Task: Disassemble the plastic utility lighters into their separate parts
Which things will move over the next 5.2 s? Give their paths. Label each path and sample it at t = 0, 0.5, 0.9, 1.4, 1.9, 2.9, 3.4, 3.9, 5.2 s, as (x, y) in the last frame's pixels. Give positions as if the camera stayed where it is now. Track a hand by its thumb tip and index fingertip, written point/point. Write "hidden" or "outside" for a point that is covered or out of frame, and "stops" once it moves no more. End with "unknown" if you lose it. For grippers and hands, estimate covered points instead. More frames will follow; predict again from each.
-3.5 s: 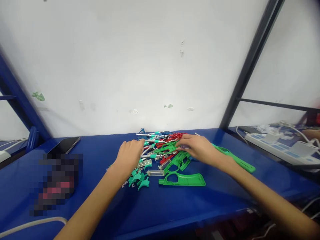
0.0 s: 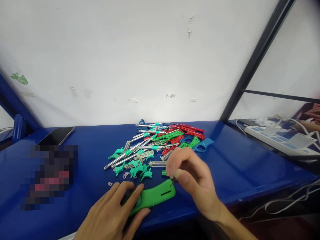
small dark red screwdriver: (178, 175) (178, 168) (178, 166) (177, 168) (178, 167) (179, 163) (179, 170) (179, 164) hidden
left hand: (146, 208)/(145, 187) (146, 209)/(144, 186) (145, 211)/(145, 185) (144, 209)/(144, 186) (145, 211)/(144, 185) (142, 213)/(144, 186) (146, 212)/(145, 185) (144, 213)/(144, 184) (143, 214)/(145, 184)
right hand: (176, 170)/(173, 177) (173, 164)/(173, 163) (176, 160)/(172, 162) (177, 166)/(171, 167) (178, 162)/(174, 162) (181, 160)/(177, 154) (177, 170)/(176, 166) (180, 163)/(177, 158) (175, 188)/(172, 187)

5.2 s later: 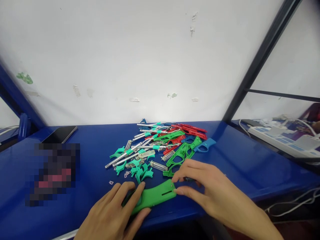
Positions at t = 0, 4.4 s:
green lighter with metal tube: (147, 198) (152, 209)
right hand: (177, 189)/(174, 187) (176, 206)/(172, 197)

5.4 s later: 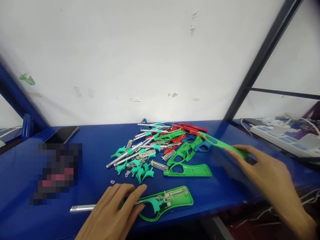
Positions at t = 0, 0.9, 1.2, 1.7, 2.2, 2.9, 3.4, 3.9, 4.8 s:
green lighter with metal tube: (154, 203) (160, 201) (158, 200) (165, 201) (165, 198) (162, 203) (157, 198) (158, 198) (180, 141)
small dark red screwdriver: (250, 160) (202, 207) (200, 206) (199, 204) (224, 191) (194, 198) (181, 168) (191, 158) hidden
teal lighter trigger: (153, 204) (146, 176) (144, 167) hidden hidden hidden hidden hidden hidden
clear lighter fuel tank: (175, 193) (176, 195) (176, 195) (174, 192) (192, 172) (166, 190) (162, 161) (162, 155) hidden
small metal valve lever: hidden hidden hidden hidden hidden (160, 191) (159, 176) stops
right hand: (226, 151)/(230, 151) (178, 203)/(170, 194) (178, 198)/(171, 194) (181, 191)/(173, 192) (201, 176)/(193, 172) (174, 188)/(162, 188) (165, 162)/(163, 162) (161, 162)/(164, 160) (190, 146)/(187, 137)

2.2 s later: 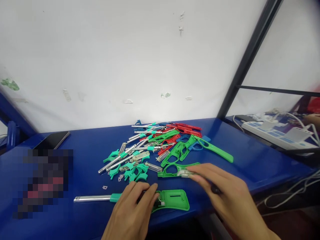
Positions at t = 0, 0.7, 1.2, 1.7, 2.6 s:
green lighter with metal tube: (159, 201) (155, 206) (150, 202) (151, 201) (173, 142)
small dark red screwdriver: (215, 189) (187, 199) (175, 169) (184, 158) hidden
clear lighter fuel tank: (185, 173) (160, 193) (155, 162) (156, 157) hidden
small metal valve lever: hidden (154, 194) (152, 179) stops
left hand: (150, 195)/(159, 187) (145, 196)/(157, 196) (133, 185)/(139, 182) (123, 201)/(135, 194) (152, 143)/(151, 139)
right hand: (193, 175)/(186, 172) (168, 190)/(156, 191) (158, 164)/(156, 164) (155, 164)/(158, 162) (183, 146)/(180, 137)

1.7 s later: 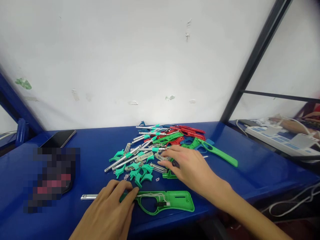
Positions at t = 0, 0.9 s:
green lighter with metal tube: (157, 201) (178, 144)
left hand: (130, 200)/(141, 193) (157, 144)/(156, 140)
right hand: (160, 165)/(163, 163) (188, 148)/(185, 139)

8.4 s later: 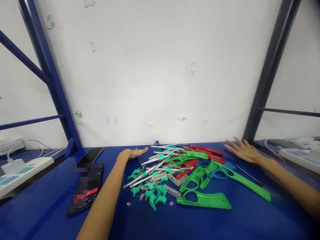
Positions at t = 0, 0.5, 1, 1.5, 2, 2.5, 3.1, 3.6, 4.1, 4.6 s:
right hand: (227, 146)/(228, 141) (228, 152)/(228, 147) (229, 150)/(229, 145) (231, 150)/(232, 145) (230, 150)/(231, 146) (223, 147)/(223, 137) (224, 149)/(224, 139) (227, 150)/(226, 145) (225, 150)/(224, 146) (223, 148)/(222, 143)

